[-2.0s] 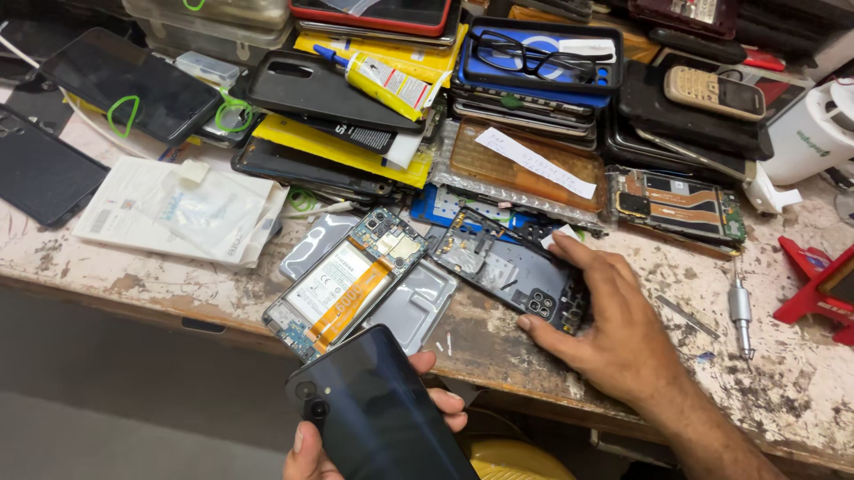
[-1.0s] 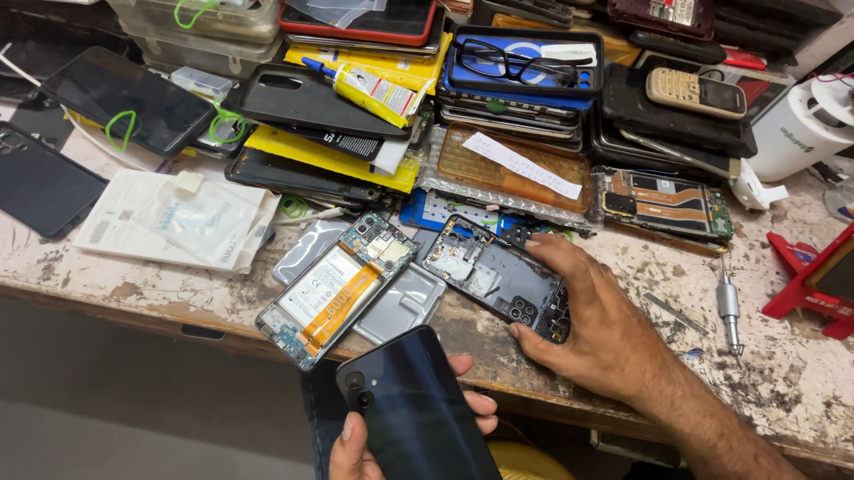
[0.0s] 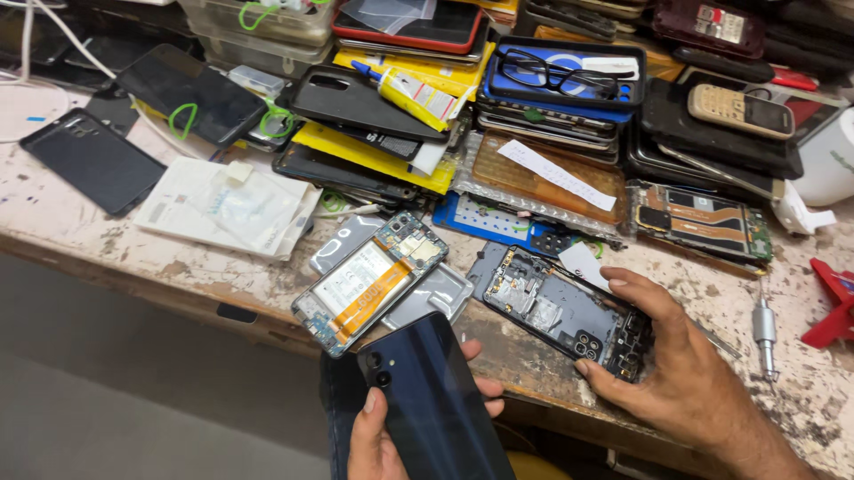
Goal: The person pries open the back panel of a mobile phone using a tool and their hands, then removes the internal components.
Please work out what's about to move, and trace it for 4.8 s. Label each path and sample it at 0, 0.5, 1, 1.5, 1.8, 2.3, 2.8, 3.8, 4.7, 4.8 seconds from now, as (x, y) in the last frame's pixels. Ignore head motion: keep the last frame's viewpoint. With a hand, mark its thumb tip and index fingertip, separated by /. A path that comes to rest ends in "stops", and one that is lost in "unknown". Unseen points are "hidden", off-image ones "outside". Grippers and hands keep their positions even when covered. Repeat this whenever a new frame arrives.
dark blue smartphone: (432, 404) (422, 392) (522, 408) (623, 431) (624, 428) (636, 421) (632, 419) (624, 421) (613, 428) (612, 429)
grey phone inner frame: (566, 312) (546, 304) (527, 331) stops
thin metal pry blade: (714, 337) (714, 337) (651, 337) (689, 357) (715, 371) (731, 378) (739, 389) (730, 386) (720, 397) (724, 398)
left hand: (370, 386)/(434, 335) (355, 366)/(423, 315) (475, 371)/(540, 354) (598, 370)/(660, 378) (625, 394)/(650, 369) (645, 396)/(663, 372) (642, 399)/(659, 377) (634, 402)/(649, 382) (621, 408)/(637, 393) (623, 409)/(641, 393)
right hand: (584, 370)/(619, 283) (560, 366)/(596, 268) (660, 351)/(661, 341) (653, 350)/(659, 345) (709, 384)/(709, 367) (704, 376)/(707, 365) (700, 378)/(709, 362) (695, 377)/(708, 363) (685, 384)/(688, 366) (684, 385)/(684, 368)

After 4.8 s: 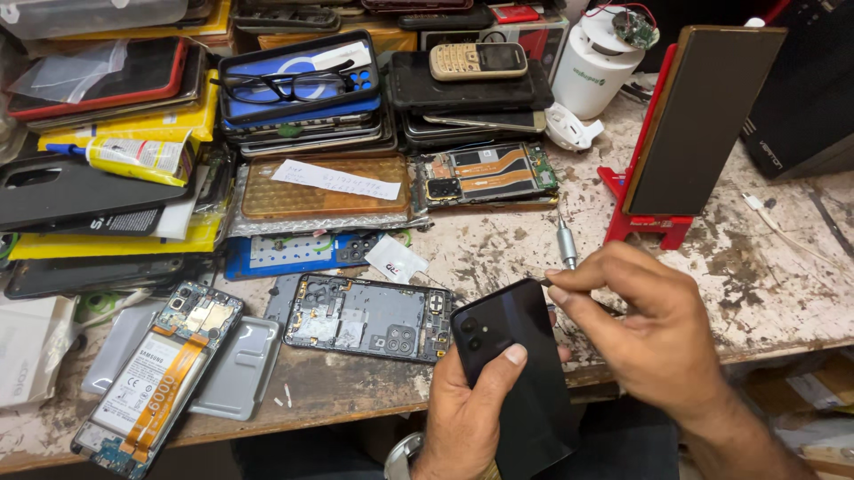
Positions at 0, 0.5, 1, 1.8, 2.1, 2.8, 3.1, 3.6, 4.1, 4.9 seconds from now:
dark blue smartphone: (514, 379) (512, 387) (511, 397) (511, 403) (512, 407) (509, 405) (509, 405) (508, 408) (508, 412) (490, 408)
thin metal pry blade: (594, 301) (557, 295) (554, 302) (563, 316) (566, 320) (562, 319) (560, 319) (561, 322) (561, 327) hidden
left hand: (516, 352)/(532, 324) (518, 355)/(540, 323) (517, 362)/(542, 333) (518, 372)/(539, 347) (519, 377)/(541, 355) (518, 377)/(535, 357) (517, 376)/(532, 358) (518, 380)/(532, 359) (518, 383)/(531, 363) (488, 372)/(506, 347)
right hand: (564, 299)/(557, 281) (570, 309)/(566, 299) (567, 311)/(560, 304) (579, 317)/(567, 315) (578, 330)/(566, 316) (571, 326)/(562, 333) (572, 330)/(561, 325) (570, 334)/(560, 340) (572, 337)/(562, 349) (505, 306)/(510, 291)

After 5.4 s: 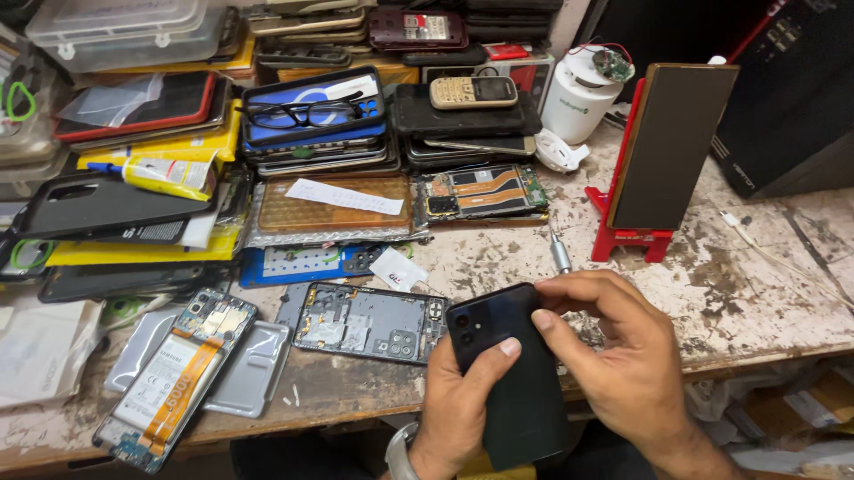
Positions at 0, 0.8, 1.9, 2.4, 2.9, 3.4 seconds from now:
dark blue smartphone: (508, 377) (506, 377) (520, 337) hidden hidden hidden
thin black plastic sheet: (144, 232) (144, 232) (144, 232) (144, 232) (122, 243) (62, 191)
left hand: (511, 343)/(521, 325) (515, 354)/(521, 325) (519, 373)/(520, 335) (513, 366)/(511, 336) (495, 391)/(502, 363) (508, 373)/(517, 357)
right hand: (545, 320)/(547, 288) (541, 321)/(546, 294) (543, 286)/(561, 271) (113, 286)/(119, 275) (119, 261)/(105, 256) (13, 230)/outside

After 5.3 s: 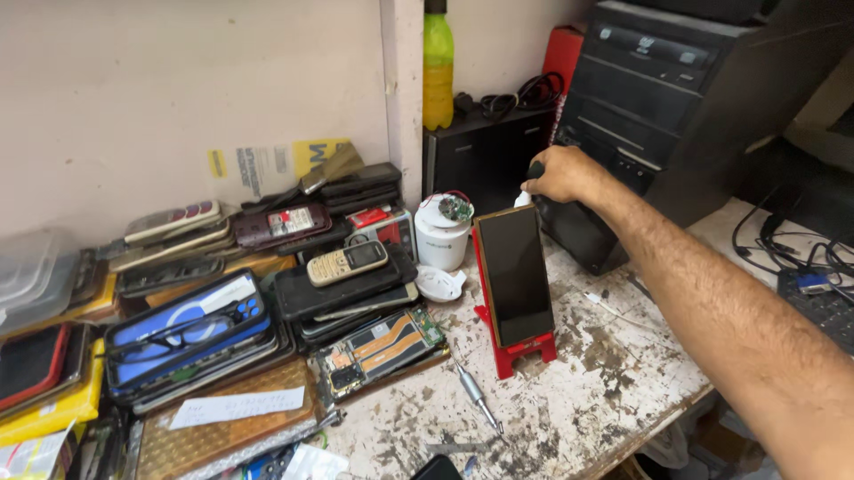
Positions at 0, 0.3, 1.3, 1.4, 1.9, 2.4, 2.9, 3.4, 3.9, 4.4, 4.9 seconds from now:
thin black plastic sheet: (536, 171) (546, 154) (575, 470) (575, 473) (571, 458) outside (587, 472) (575, 463) (609, 469) (610, 474) outside
right hand: (505, 190)/(517, 170) (519, 162)/(529, 139) (526, 458)/(510, 443) (526, 458)/(510, 444) (514, 460)/(510, 444) (516, 460)/(507, 446) (513, 461)/(502, 451) (507, 452)/(505, 440) (509, 467)/(498, 450) (504, 467)/(496, 454) (503, 469)/(496, 461)

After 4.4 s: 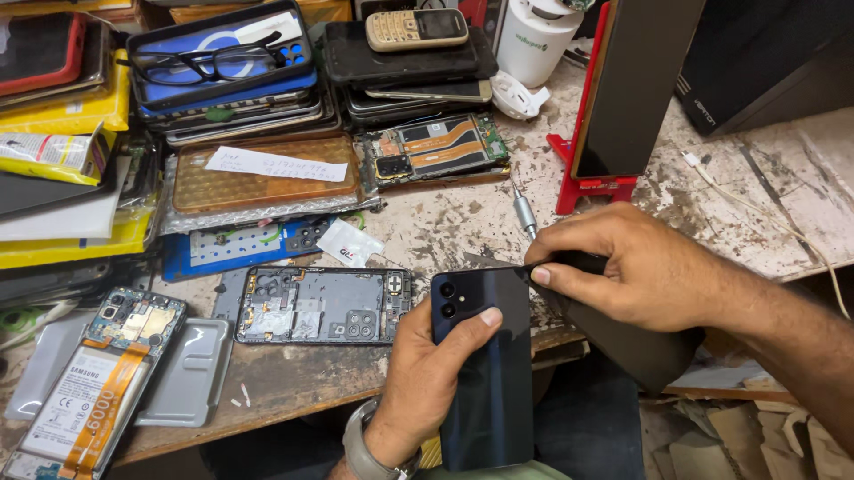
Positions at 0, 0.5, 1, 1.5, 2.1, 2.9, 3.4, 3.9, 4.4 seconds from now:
dark blue smartphone: (484, 368) (485, 369) (480, 355) (488, 361) (488, 365) (503, 384) (494, 378) (497, 370) (495, 369)
thin black plastic sheet: (627, 324) (621, 331) (620, 331) (619, 331) (621, 328) (602, 258) (687, 233) (726, 256) (717, 279)
left hand: (490, 317)/(500, 302) (489, 315)/(498, 303) (480, 301)/(488, 288) (494, 315)/(501, 300) (497, 318)/(502, 302) (515, 344)/(522, 322) (507, 334)/(519, 291) (513, 328)/(522, 302) (511, 329)/(518, 308)
right hand: (539, 278)/(529, 268) (536, 281)/(527, 275) (531, 371)/(522, 359) (556, 277)/(549, 274) (551, 278)/(549, 263) (643, 177)/(625, 168) (583, 275)/(564, 270) (573, 287)/(565, 283) (561, 290)/(558, 289)

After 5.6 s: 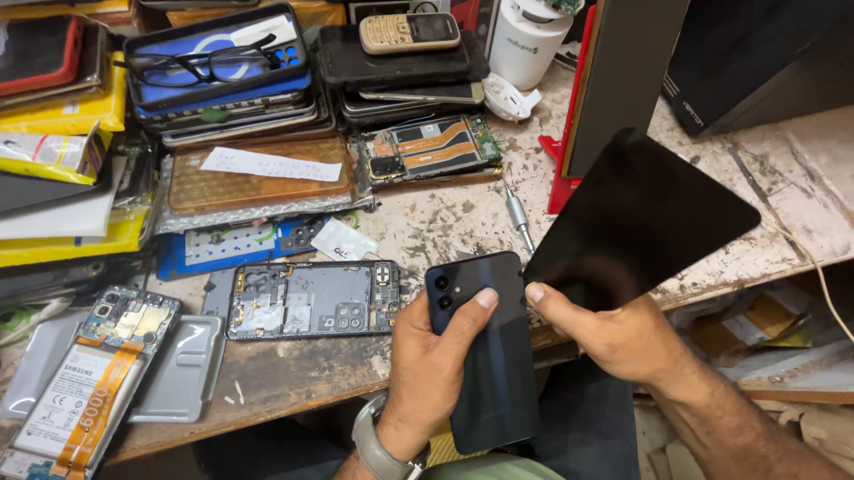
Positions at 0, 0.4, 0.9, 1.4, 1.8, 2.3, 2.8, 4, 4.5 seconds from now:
dark blue smartphone: (483, 352) (481, 354) (483, 352) (489, 357) (503, 260) (504, 203) (487, 201) (534, 225) (462, 256)
thin black plastic sheet: (640, 220) (629, 258) (624, 357) (664, 363) (692, 236) (689, 201) (712, 257) (794, 234) (756, 209)
left hand: (488, 300)/(493, 292) (478, 292)/(487, 288) (481, 294)/(487, 292) (492, 310)/(513, 294) (500, 203)/(524, 176) (501, 145)/(520, 120) (475, 150)/(485, 117) (484, 224)/(469, 182) (412, 242)/(414, 215)
right hand: (532, 292)/(545, 307) (535, 328)/(536, 333) (549, 415)/(558, 415) (563, 415)/(570, 430) (577, 325)/(585, 340) (575, 270)/(575, 288) (576, 275)/(561, 288) (625, 256)/(613, 266) (586, 257)/(580, 272)

